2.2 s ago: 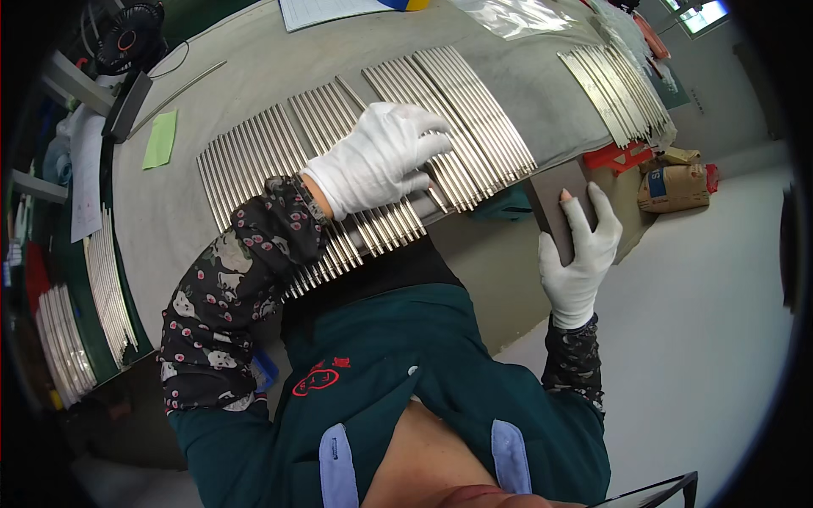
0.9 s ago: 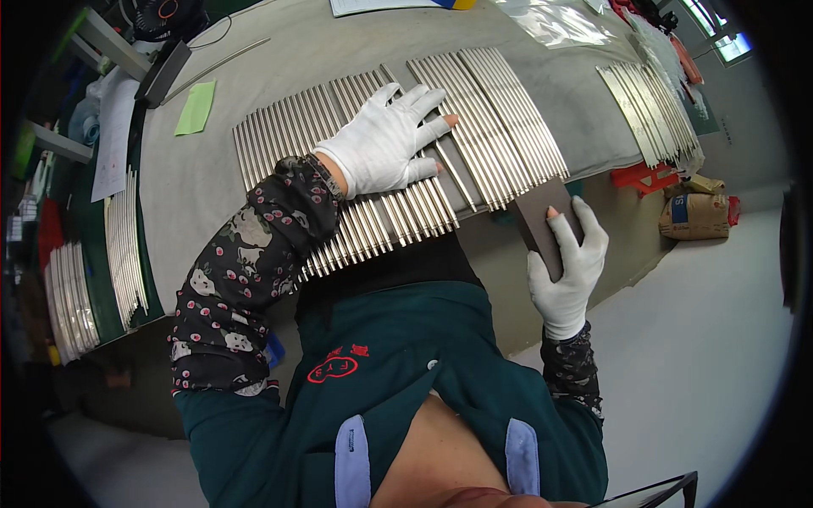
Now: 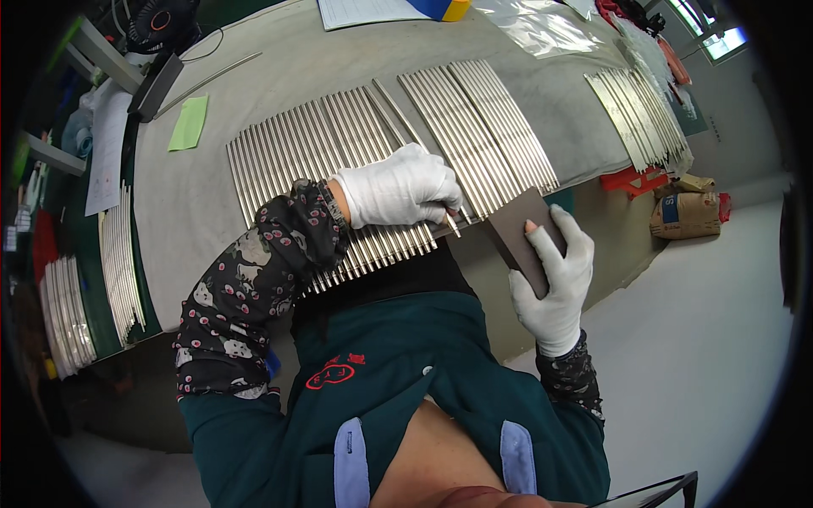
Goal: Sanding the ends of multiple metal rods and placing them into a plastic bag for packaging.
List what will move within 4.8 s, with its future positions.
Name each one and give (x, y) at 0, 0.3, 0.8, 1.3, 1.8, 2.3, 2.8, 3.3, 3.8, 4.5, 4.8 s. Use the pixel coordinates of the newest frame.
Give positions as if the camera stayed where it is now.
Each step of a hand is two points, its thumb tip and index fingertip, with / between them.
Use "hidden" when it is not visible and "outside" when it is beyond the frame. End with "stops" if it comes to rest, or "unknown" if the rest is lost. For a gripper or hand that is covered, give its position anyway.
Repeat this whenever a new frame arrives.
dark sanding block: (526, 234) (548, 215) (524, 222) (508, 226) (501, 229) (482, 249) (517, 229) (553, 210) (544, 215) (473, 244) (484, 229)
left hand: (441, 226)/(448, 212) (452, 223)/(454, 209) (447, 221)/(448, 207) (449, 219)/(450, 207) (451, 220)/(450, 205) (450, 219)/(448, 207) (457, 216)/(448, 205) (462, 216)/(446, 204) (445, 209)/(451, 192) unknown
right hand: (521, 274)/(533, 227) (520, 259)/(531, 215) (503, 268)/(508, 226) (498, 271)/(498, 229) (499, 273)/(496, 234) (496, 275)/(495, 235) (514, 257)/(522, 220) (532, 248)/(542, 206) (540, 246)/(547, 204) (477, 282)/(474, 240) (476, 266)/(477, 221)

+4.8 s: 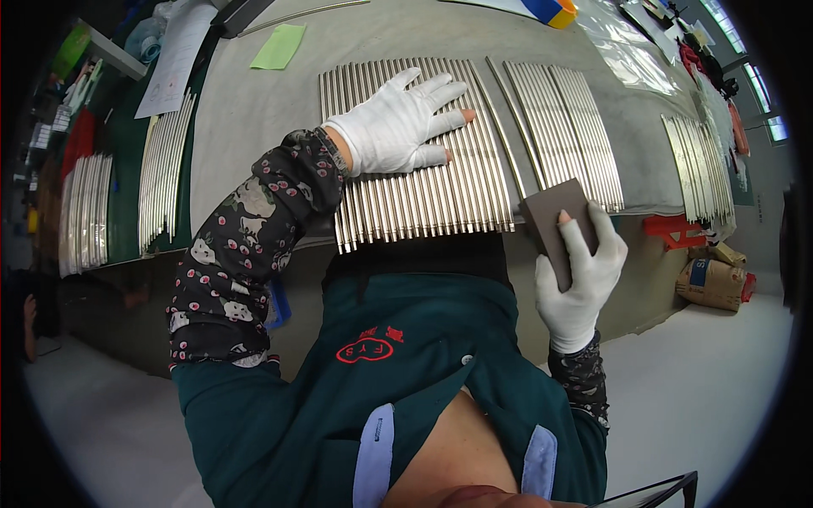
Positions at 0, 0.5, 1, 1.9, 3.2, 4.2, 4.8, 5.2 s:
dark sanding block: (560, 227) (466, 241) (532, 225) (593, 145) (646, 140) stops
row of metal rods: (465, 147) (471, 144) (470, 145) (472, 149) (450, 162) (447, 157) (453, 148) (470, 147)
left hand: (448, 158)/(469, 110) (473, 152)/(491, 110) (482, 147)/(502, 95) (439, 224)/(464, 163) (370, 258)/(395, 192) (449, 107)/(462, 61) (478, 247)/(536, 178) (492, 239)/(535, 177)
right hand: (538, 262)/(554, 218) (482, 279)/(477, 234) (535, 261)/(541, 212) (588, 183)/(606, 139) (566, 142)/(583, 151) (528, 251)/(548, 172) (540, 248)/(556, 174) (584, 199)/(588, 159)

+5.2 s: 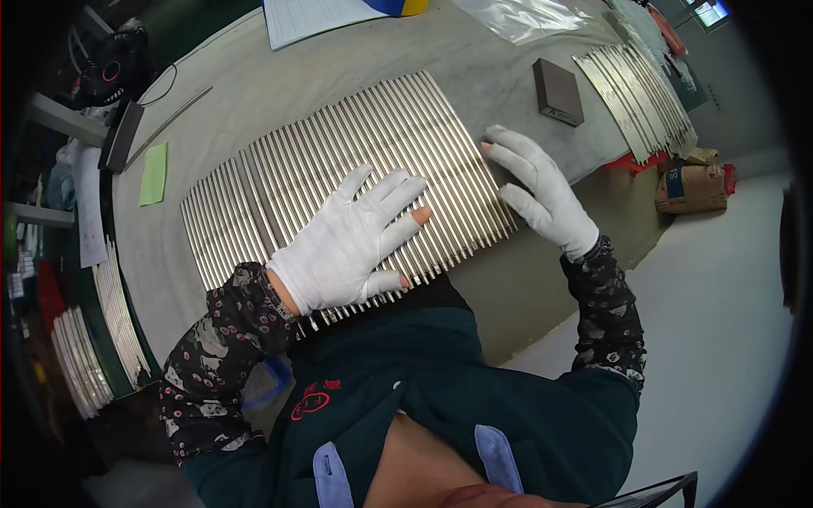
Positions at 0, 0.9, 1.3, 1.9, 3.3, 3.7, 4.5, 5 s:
dark sanding block: (559, 93) (559, 93) (555, 91) (545, 173) (545, 106) (532, 104) (547, 106) (547, 106)
row of metal rods: (352, 199) (353, 199) (353, 199) (348, 201) (350, 204) (341, 207) (336, 210) (332, 211)
left hand: (404, 286)/(428, 204) (424, 305)/(450, 231) (408, 193)/(432, 137) (419, 193)/(430, 135) (418, 189)/(434, 138) (411, 183)/(421, 123) (327, 228)/(323, 162) (303, 240)/(302, 177)
right hand: (495, 202)/(487, 153) (502, 172)/(489, 149) (536, 114)/(565, 86) (532, 213)/(554, 155) (530, 131)/(553, 95) (518, 141)/(535, 97) unknown

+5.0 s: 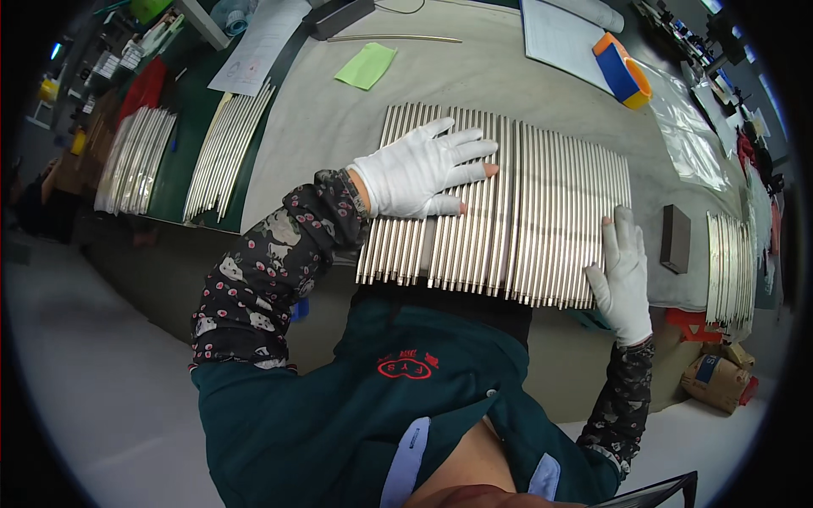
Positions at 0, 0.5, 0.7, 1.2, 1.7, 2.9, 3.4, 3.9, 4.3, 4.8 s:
row of metal rods: (498, 207) (521, 197) (512, 210) (510, 212) (510, 211) (513, 212) (521, 207) (517, 208) (516, 206) (506, 207)
left hand: (461, 212)/(492, 165) (418, 174)/(429, 95) (380, 179)/(379, 107) (366, 176)/(363, 110) (367, 178)/(362, 112) unknown
right hand: (584, 268)/(607, 215) (514, 320)/(525, 251) (618, 272)/(632, 241) (628, 274)/(628, 262) (620, 272)/(624, 260) (594, 268)/(599, 253) (585, 267)/(582, 243) (582, 282)/(571, 270) (572, 281)/(559, 266) (557, 274)/(549, 258)

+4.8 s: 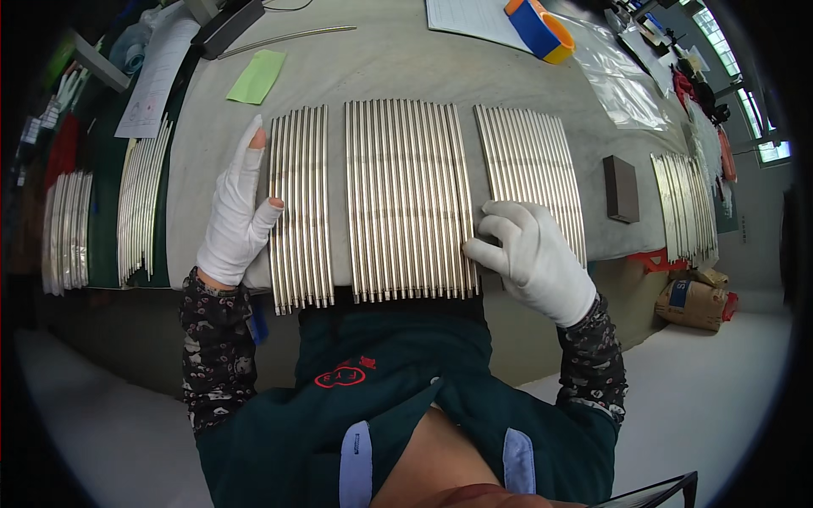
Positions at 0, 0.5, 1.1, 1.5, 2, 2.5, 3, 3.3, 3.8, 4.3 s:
row of metal rods: (428, 201) (423, 199) (422, 198) (422, 197) (421, 198) (426, 192) (428, 191) (429, 190) (429, 183) (434, 180)
right hand: (497, 259)/(485, 246) (479, 260)/(465, 246) (469, 254)/(443, 241) (453, 243)/(428, 231) (432, 241)/(402, 226) (416, 240)/(382, 227) (382, 227)/(348, 216) (362, 224)/(337, 217) (339, 225)/(313, 219) (324, 222)/(293, 215)

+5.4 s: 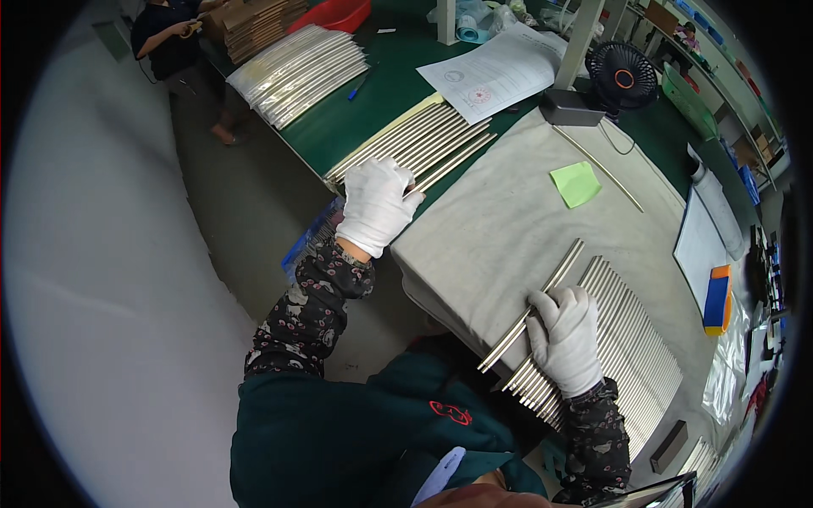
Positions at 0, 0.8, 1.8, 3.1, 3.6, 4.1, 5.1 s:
row of metal rods: (600, 351) (600, 351) (600, 351) (576, 361) stops
small bunch of metal rods: (422, 163) (414, 159) (428, 145) (528, 318) hidden hidden hidden
clear plastic bag: (725, 375) (725, 375) (725, 375) (725, 375) (725, 375) (730, 373) (718, 356)
left hand: (415, 194)/(406, 190) (403, 185)/(394, 173) (395, 170)/(391, 160) (474, 374)/(534, 334) (467, 358)/(515, 312) (497, 358)/(537, 315) (555, 299)/(589, 259)
right hand: (529, 322)/(534, 296) (529, 321)/(531, 296) (523, 316)/(527, 296) (528, 382)/(550, 331) (518, 362)/(537, 309) (707, 363)/(721, 355) (674, 356)/(695, 342)

